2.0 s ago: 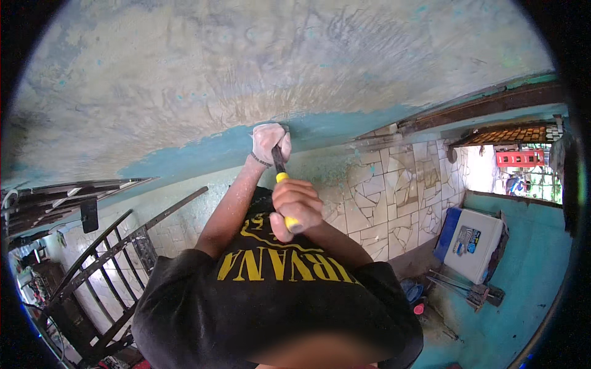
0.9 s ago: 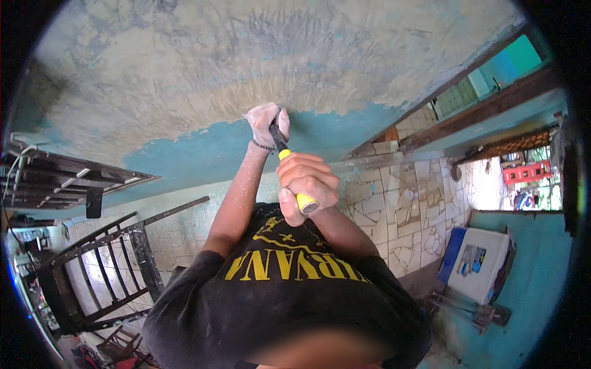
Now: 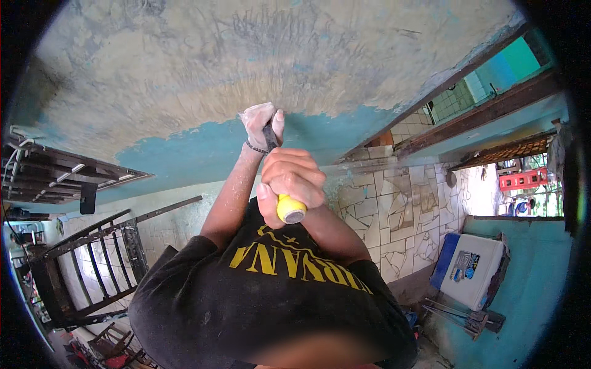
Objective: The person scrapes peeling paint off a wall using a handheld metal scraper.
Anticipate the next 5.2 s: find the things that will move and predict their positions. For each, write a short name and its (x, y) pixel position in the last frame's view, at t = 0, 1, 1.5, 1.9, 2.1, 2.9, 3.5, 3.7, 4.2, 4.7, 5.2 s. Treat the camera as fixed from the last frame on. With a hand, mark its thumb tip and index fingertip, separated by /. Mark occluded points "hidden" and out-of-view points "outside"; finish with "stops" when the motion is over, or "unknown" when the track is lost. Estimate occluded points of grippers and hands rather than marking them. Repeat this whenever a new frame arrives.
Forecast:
metal scraper with yellow and black handle: (273, 145) (254, 145) (259, 141) (260, 139) (263, 138) (276, 137) (281, 137) (279, 138) (285, 136) (282, 136) (291, 137)
left hand: (280, 111)/(270, 121) (272, 121)/(266, 127) (275, 129)/(266, 135) (277, 123)/(265, 131) (280, 120)/(268, 128) (293, 128)/(281, 131) (298, 119)/(286, 124) (295, 123)/(285, 127) (301, 121)/(290, 127) (301, 127)/(289, 131) (305, 128)/(294, 131)
right hand: (258, 179)/(272, 186) (237, 182)/(247, 183) (239, 162)/(248, 167) (243, 172)/(254, 172) (243, 178)/(259, 177) (264, 157)/(277, 162) (266, 171)/(279, 175) (262, 167)/(274, 172) (272, 167)/(284, 172) (268, 152)/(278, 156) (280, 159)/(290, 164)

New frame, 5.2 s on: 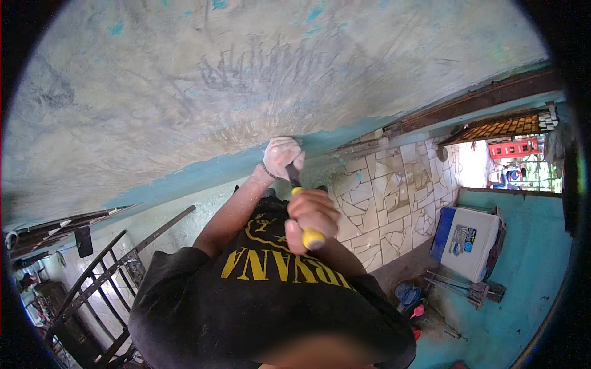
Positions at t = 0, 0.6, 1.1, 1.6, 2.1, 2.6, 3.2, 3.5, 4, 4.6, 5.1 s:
metal scraper with yellow and black handle: (294, 177) (309, 187) (301, 188) (296, 185) (284, 182) (285, 190) (274, 184) (284, 196) (280, 181) (300, 176) (368, 197)
left hand: (304, 153)/(292, 158) (309, 152)/(297, 160) (305, 154)/(292, 160) (300, 153)/(287, 160) (292, 154)/(280, 161) (292, 154)/(280, 163) (285, 152)/(275, 158) (291, 154)/(279, 161) (290, 153)/(280, 157) (302, 153)/(291, 157) (359, 194)/(358, 186)
right hand: (292, 223)/(302, 225) (313, 253)/(324, 249) (303, 245)/(313, 245) (298, 238)/(311, 243) (286, 234)/(298, 235) (288, 252)/(300, 249) (268, 229)/(281, 233) (287, 256)/(298, 258) (272, 218)/(284, 223) (299, 207)/(305, 211) (401, 210)/(395, 217)

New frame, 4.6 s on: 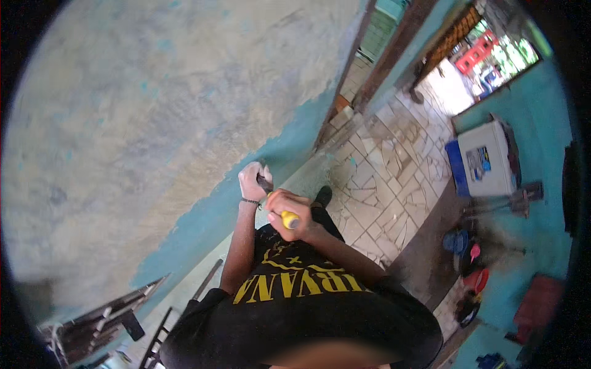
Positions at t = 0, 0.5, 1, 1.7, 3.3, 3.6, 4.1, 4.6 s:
metal scraper with yellow and black handle: (266, 186) (337, 173) (368, 86) (375, 86) (383, 79) (387, 77) (378, 82) (371, 82)
left hand: (265, 166)/(258, 175) (336, 175)/(331, 168) (356, 76)/(348, 85) (353, 73)/(347, 85) (368, 70)/(362, 77) (369, 69)/(363, 78) (366, 76)/(361, 83) (360, 77)/(355, 84)
right hand: (269, 212)/(277, 213) (364, 167)/(363, 177) (403, 106)/(406, 108) (413, 116)/(421, 112) (414, 98)/(421, 96) (421, 92)/(426, 92) (402, 95)/(410, 97) (396, 92)/(402, 92)

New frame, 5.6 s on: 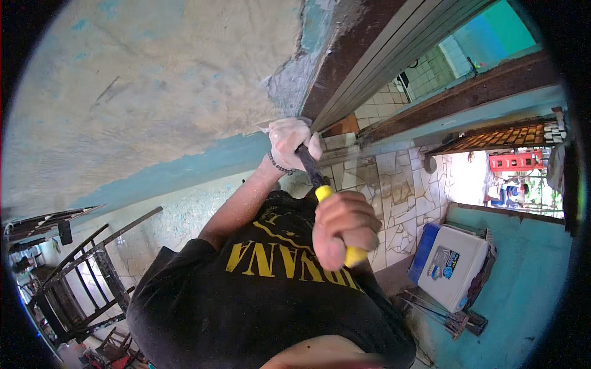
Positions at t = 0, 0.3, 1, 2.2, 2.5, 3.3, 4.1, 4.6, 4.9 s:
metal scraper with yellow and black handle: (310, 168) (284, 161) (268, 176) (276, 175) (282, 175) (265, 174) (251, 168) (253, 165) (272, 176)
left hand: (315, 139)/(301, 146) (295, 142)/(282, 148) (280, 144)/(270, 150) (289, 144)/(276, 149) (292, 144)/(279, 149) (275, 136)/(263, 146) (267, 148)/(257, 153) (265, 150)/(256, 156) (277, 170)/(272, 167)
right hand: (307, 220)/(314, 225) (285, 201)/(297, 205) (265, 238)/(278, 235) (278, 230)/(284, 229) (288, 232)/(292, 228) (246, 227)/(265, 233) (235, 203)/(248, 211) (229, 189)/(241, 196) (288, 178)/(290, 185)

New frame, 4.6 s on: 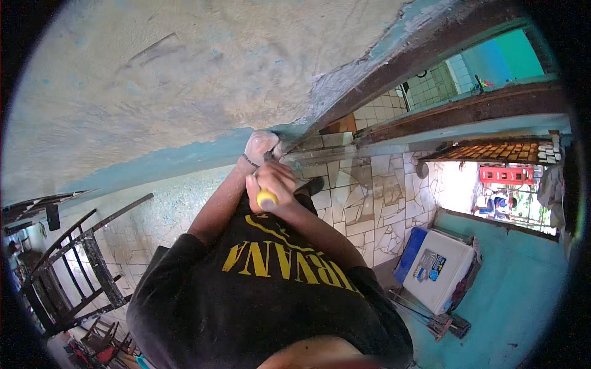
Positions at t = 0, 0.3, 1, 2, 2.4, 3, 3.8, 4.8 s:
metal scraper with yellow and black handle: (269, 160) (282, 170) (284, 233) (188, 230) (207, 211) (220, 175) (212, 176) (208, 173)
left hand: (277, 144)/(268, 149) (284, 164)/(279, 161) (278, 226)/(287, 218) (192, 238)/(193, 226) (206, 209)/(206, 205) (222, 184)/(220, 181) (220, 177)/(215, 174) (217, 171)/(209, 165)
right hand: (248, 183)/(261, 192) (302, 174)/(303, 181) (280, 258)/(282, 256) (195, 255)/(198, 253) (210, 229)/(215, 219) (225, 192)/(228, 183) (215, 191)/(218, 182) (212, 189)/(216, 177)

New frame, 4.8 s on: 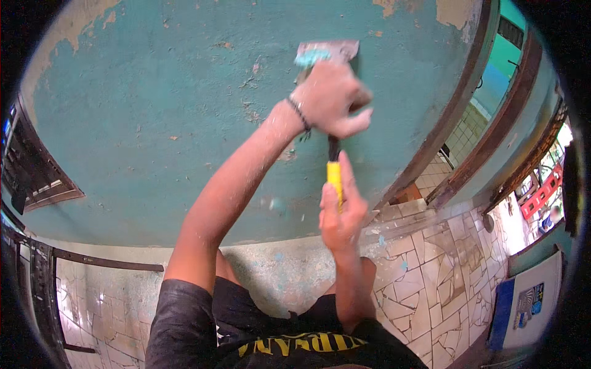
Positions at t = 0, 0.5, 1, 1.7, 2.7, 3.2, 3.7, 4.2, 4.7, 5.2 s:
metal scraper with yellow and black handle: (333, 134) (304, 202) (315, 150) (311, 126) (320, 118) (284, 195) (279, 144) (276, 196) (250, 143) (275, 193)
left hand: (364, 118)/(342, 109) (321, 199)/(313, 193) (342, 132)/(324, 127) (337, 108)/(320, 100) (351, 95)/(326, 88) (308, 186)/(296, 179) (307, 115)/(287, 112) (292, 184)/(280, 177) (292, 104)/(263, 99) (303, 178)/(285, 170)
right hand: (329, 187)/(339, 160) (302, 243)/(311, 225) (313, 203)/(323, 178) (309, 180)/(319, 154) (319, 179)/(331, 148) (288, 233)/(296, 212) (278, 200)/(289, 167) (279, 242)/(289, 217) (243, 222)/(263, 172) (271, 243)/(287, 215)

